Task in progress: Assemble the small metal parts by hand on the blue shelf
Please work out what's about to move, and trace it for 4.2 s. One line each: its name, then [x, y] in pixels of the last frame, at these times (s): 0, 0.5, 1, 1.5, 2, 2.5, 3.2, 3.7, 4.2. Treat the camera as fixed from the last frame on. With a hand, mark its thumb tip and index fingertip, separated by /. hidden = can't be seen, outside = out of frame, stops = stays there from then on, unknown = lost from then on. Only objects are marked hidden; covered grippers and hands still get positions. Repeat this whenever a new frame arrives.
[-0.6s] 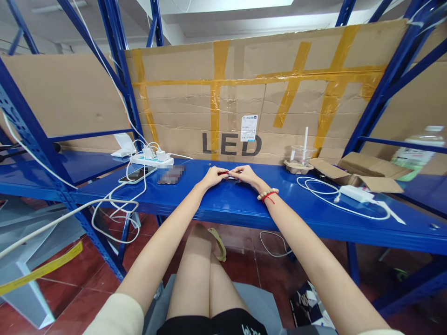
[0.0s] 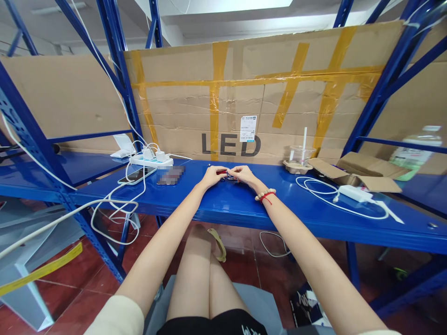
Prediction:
right hand: [225, 171]/[229, 175] [226, 169]/[226, 168] [226, 171]/[228, 171] [228, 170]/[230, 172] [226, 171]/[231, 174] [226, 167]/[230, 173] [229, 168]/[227, 166] [229, 169]/[228, 167] [230, 173]/[228, 173]

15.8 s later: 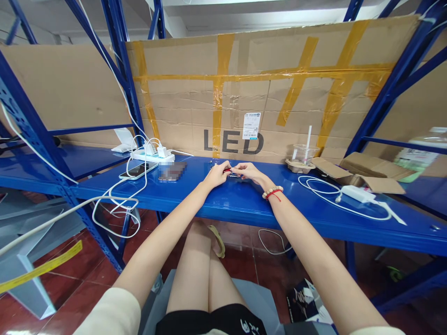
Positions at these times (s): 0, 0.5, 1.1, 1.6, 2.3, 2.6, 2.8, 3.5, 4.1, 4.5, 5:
right hand: [230, 169]/[234, 172] [228, 168]/[235, 173] [229, 166]/[234, 172] [228, 167]/[234, 172] [228, 166]/[232, 171] [229, 165]/[229, 165] [230, 166]/[230, 167] [231, 167]/[231, 169] [230, 168]/[233, 171] [228, 166]/[231, 167] [233, 159]/[232, 161]

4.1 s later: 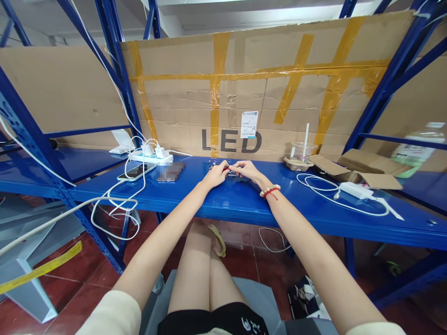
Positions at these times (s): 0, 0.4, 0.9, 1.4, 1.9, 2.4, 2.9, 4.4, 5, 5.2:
right hand: [228, 168]/[232, 170] [226, 165]/[229, 167] [231, 158]/[230, 160] [230, 163]/[229, 162] [229, 165]/[229, 163] [229, 168]/[229, 166] stops

